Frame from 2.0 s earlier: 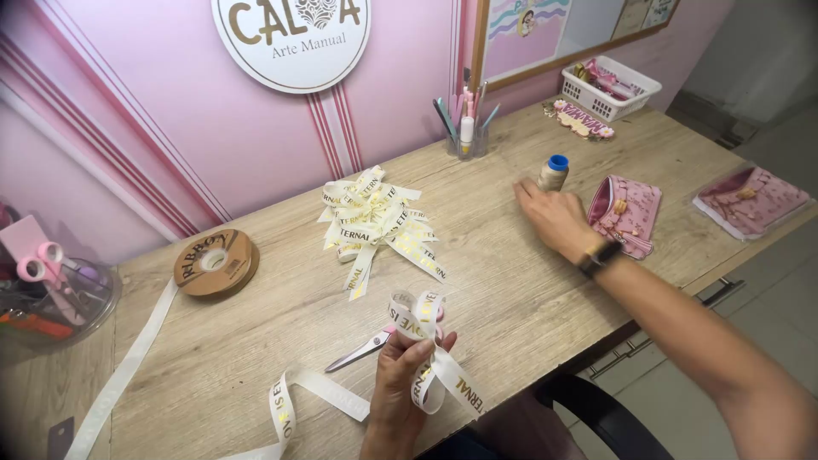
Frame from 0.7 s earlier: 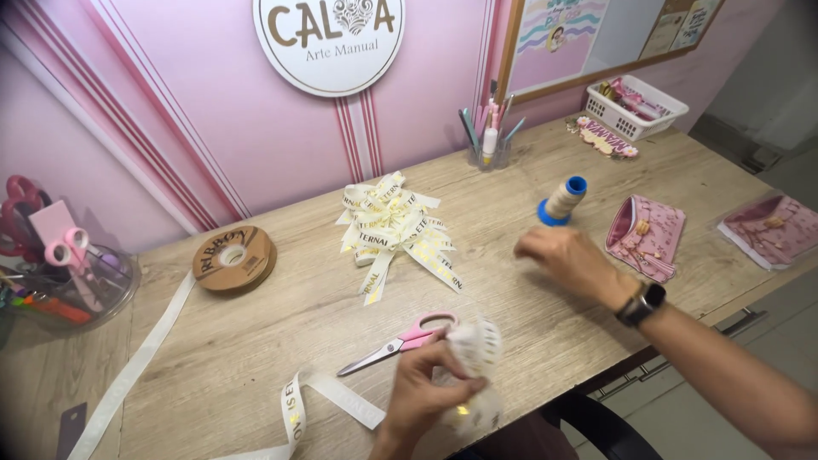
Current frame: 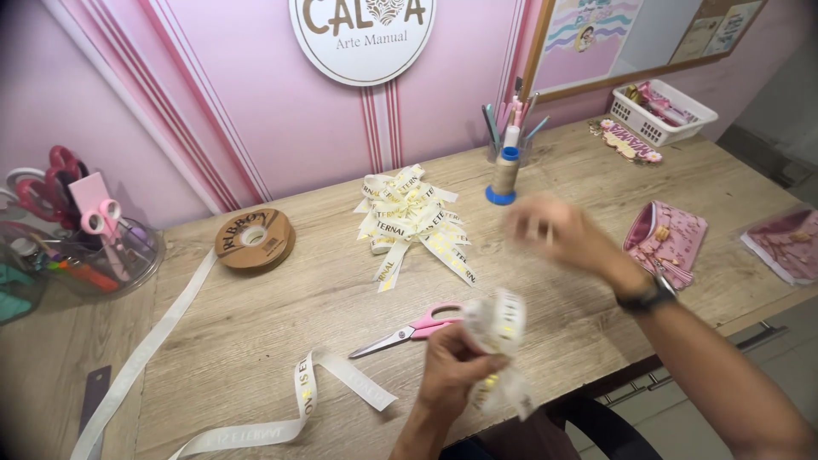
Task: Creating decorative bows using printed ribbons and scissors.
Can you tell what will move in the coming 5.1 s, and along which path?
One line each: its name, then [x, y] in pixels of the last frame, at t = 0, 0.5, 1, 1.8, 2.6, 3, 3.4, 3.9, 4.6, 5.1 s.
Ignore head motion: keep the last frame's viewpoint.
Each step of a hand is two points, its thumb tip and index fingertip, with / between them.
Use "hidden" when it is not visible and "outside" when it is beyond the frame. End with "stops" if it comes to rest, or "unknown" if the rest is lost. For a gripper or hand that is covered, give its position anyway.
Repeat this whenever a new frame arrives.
white printed ribbon bow: [500, 348] [398, 345] [344, 351] [259, 401] [227, 380] [227, 382] [310, 312] [355, 298] [358, 334] [349, 318]
pink-handled scissors: [412, 331] [412, 331] [412, 331] [412, 331] [523, 335] [543, 265] [566, 263] [463, 287] stops
beige thread spool on blue cone: [505, 176] [504, 182] [546, 200] [565, 203] stops
left hand: [507, 363]/[485, 355] [407, 350]/[401, 324] [351, 354]/[337, 332] [258, 412]/[259, 414] [238, 402]/[229, 393] [241, 402]/[241, 402] [319, 315]/[307, 291] [361, 310]/[345, 302] [366, 340]/[363, 332] [354, 324]/[348, 313]
right hand: [514, 241]/[507, 225] [489, 181]/[516, 182] [564, 199]/[554, 187] [566, 209]/[568, 201] [534, 363]/[514, 344] [544, 287]/[535, 285] [570, 263]/[593, 265] [375, 304]/[356, 301] [342, 315]/[344, 315] [373, 330]/[375, 342]

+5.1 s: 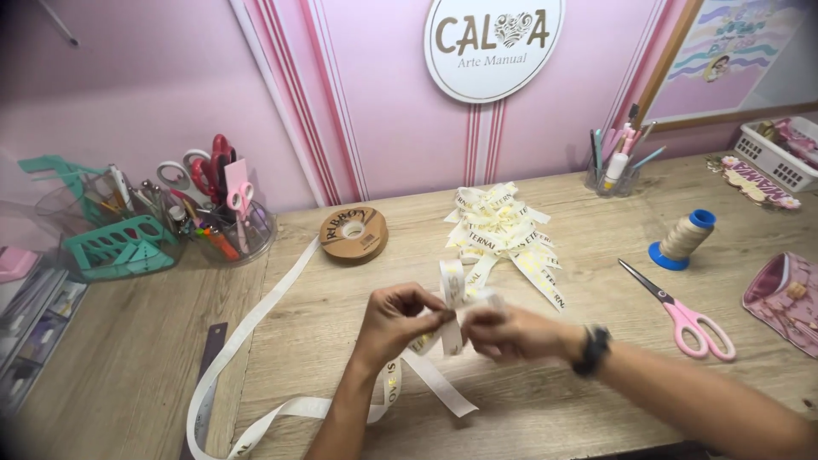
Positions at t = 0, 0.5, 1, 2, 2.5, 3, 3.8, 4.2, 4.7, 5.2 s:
white printed ribbon bow: [452, 313] [489, 343] [478, 332] [482, 332] [495, 353] [484, 347] [470, 349] [483, 340] [481, 352] [461, 323]
left hand: [456, 319]/[452, 309] [484, 359]/[484, 351] [478, 342]/[479, 335] [471, 346]/[464, 335] [490, 372]/[489, 362] [477, 351]/[471, 360] [456, 342]/[467, 324] [477, 334]/[467, 331] [482, 321]/[480, 330] [495, 345]/[496, 343]
right hand: [467, 331]/[466, 343] [459, 294]/[453, 307] [491, 343]/[485, 335] [490, 349]/[482, 337] [481, 338]/[491, 342] [491, 311]/[499, 312] [490, 355]/[493, 349] [491, 364]/[491, 363] [498, 374]/[492, 364] [496, 355]/[507, 358]

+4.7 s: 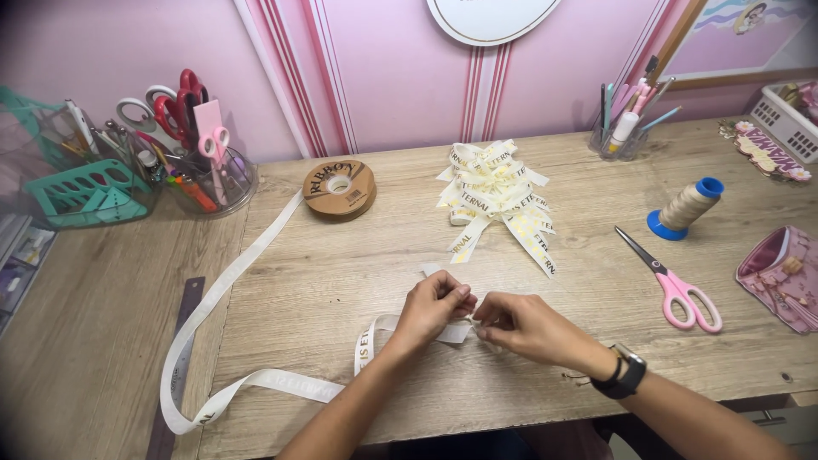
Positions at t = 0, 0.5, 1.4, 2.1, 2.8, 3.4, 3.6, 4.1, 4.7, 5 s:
white printed ribbon bow: [467, 317] [447, 288] [487, 319] [479, 319] [479, 319] [480, 315] [479, 315] [466, 298] [461, 305] [463, 307]
left hand: [469, 287]/[467, 295] [481, 311]/[482, 309] [471, 301]/[464, 312] [467, 295]/[462, 307] [462, 298]/[462, 308] [457, 289]/[463, 303] [458, 290]/[461, 305] [456, 293]/[455, 304] [443, 311]/[443, 313] [463, 282]/[460, 299]
right hand: [483, 340]/[477, 329] [482, 321]/[493, 324] [472, 274]/[468, 242] [469, 321]/[461, 288] [469, 313]/[467, 305] [486, 299]/[490, 306] [482, 309]/[481, 307] [482, 298]/[476, 297] [486, 319]/[470, 313] [483, 337]/[465, 311]

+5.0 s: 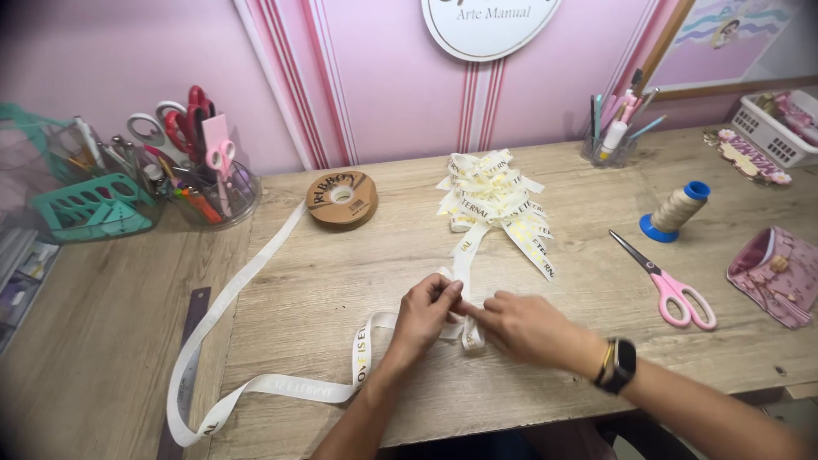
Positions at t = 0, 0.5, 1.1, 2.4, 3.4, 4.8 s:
left hand: [463, 282]/[460, 300] [475, 300]/[476, 303] [481, 307]/[474, 307] [457, 283]/[455, 292] [432, 270]/[436, 278] [444, 286]/[440, 296]
right hand: [484, 335]/[465, 311] [499, 328]/[501, 331] [466, 282]/[473, 286] [476, 283]/[478, 279] [483, 257]/[490, 274] [495, 287]/[501, 283]

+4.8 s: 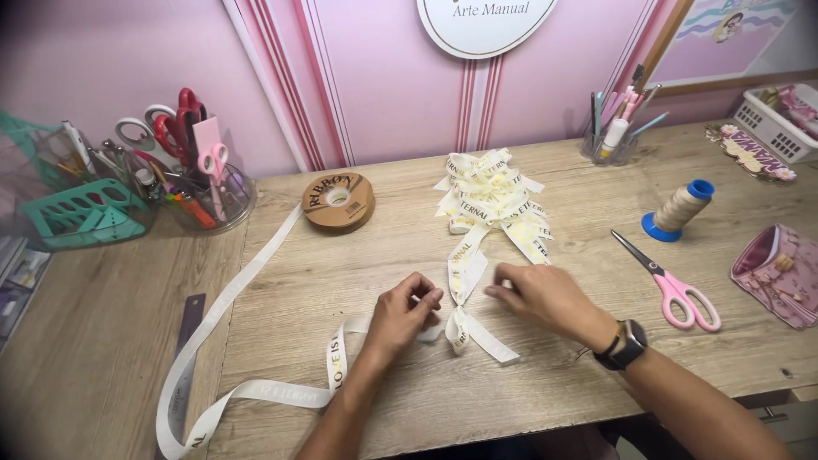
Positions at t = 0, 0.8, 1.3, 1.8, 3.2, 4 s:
left hand: [443, 292]/[438, 301] [472, 325]/[437, 295] [454, 317]/[443, 293] [466, 317]/[449, 291] [453, 306]/[448, 297] [460, 306]/[455, 303]
right hand: [494, 292]/[500, 288] [465, 287]/[461, 289] [460, 320]/[460, 310] [488, 293]/[486, 295] [498, 323]/[468, 321] [477, 353]/[494, 371]

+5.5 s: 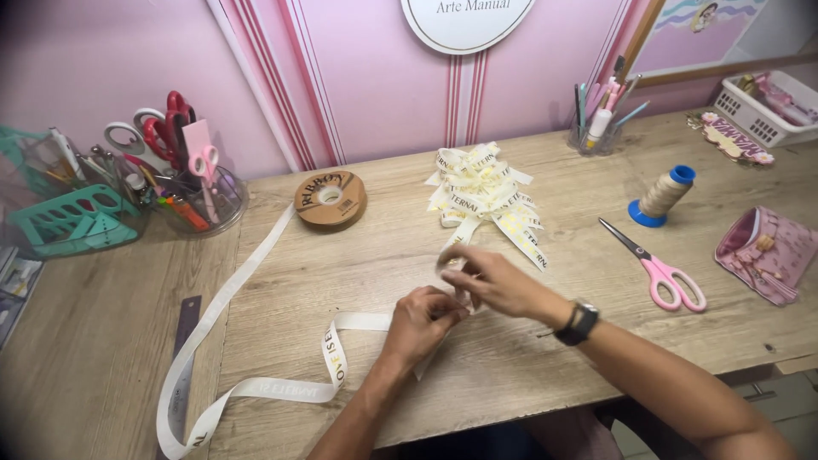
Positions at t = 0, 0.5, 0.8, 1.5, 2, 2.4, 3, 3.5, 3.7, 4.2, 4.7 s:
white printed ribbon bow: [460, 304] [454, 301] [447, 310] [447, 308] [444, 302] [447, 308] [450, 313] [454, 310] [458, 311] [445, 278] [452, 306]
left hand: [463, 315]/[462, 309] [451, 301]/[446, 296] [445, 296]/[444, 295] [450, 303]/[449, 297] [439, 303]/[433, 301] [440, 305]/[441, 303] [450, 308]/[449, 304] [448, 303]/[450, 304] [452, 306]/[456, 306] [443, 280]/[446, 282] [446, 301]/[443, 300]
right hand: [444, 274]/[435, 264] [653, 276]/[668, 277] [674, 284]/[678, 264] [456, 318]/[443, 274] [453, 298]/[451, 294] [454, 299]/[453, 299] [462, 300]/[467, 303] [459, 301]/[467, 306] [472, 305]/[465, 308] [451, 281]/[449, 279] [458, 305]/[459, 305]

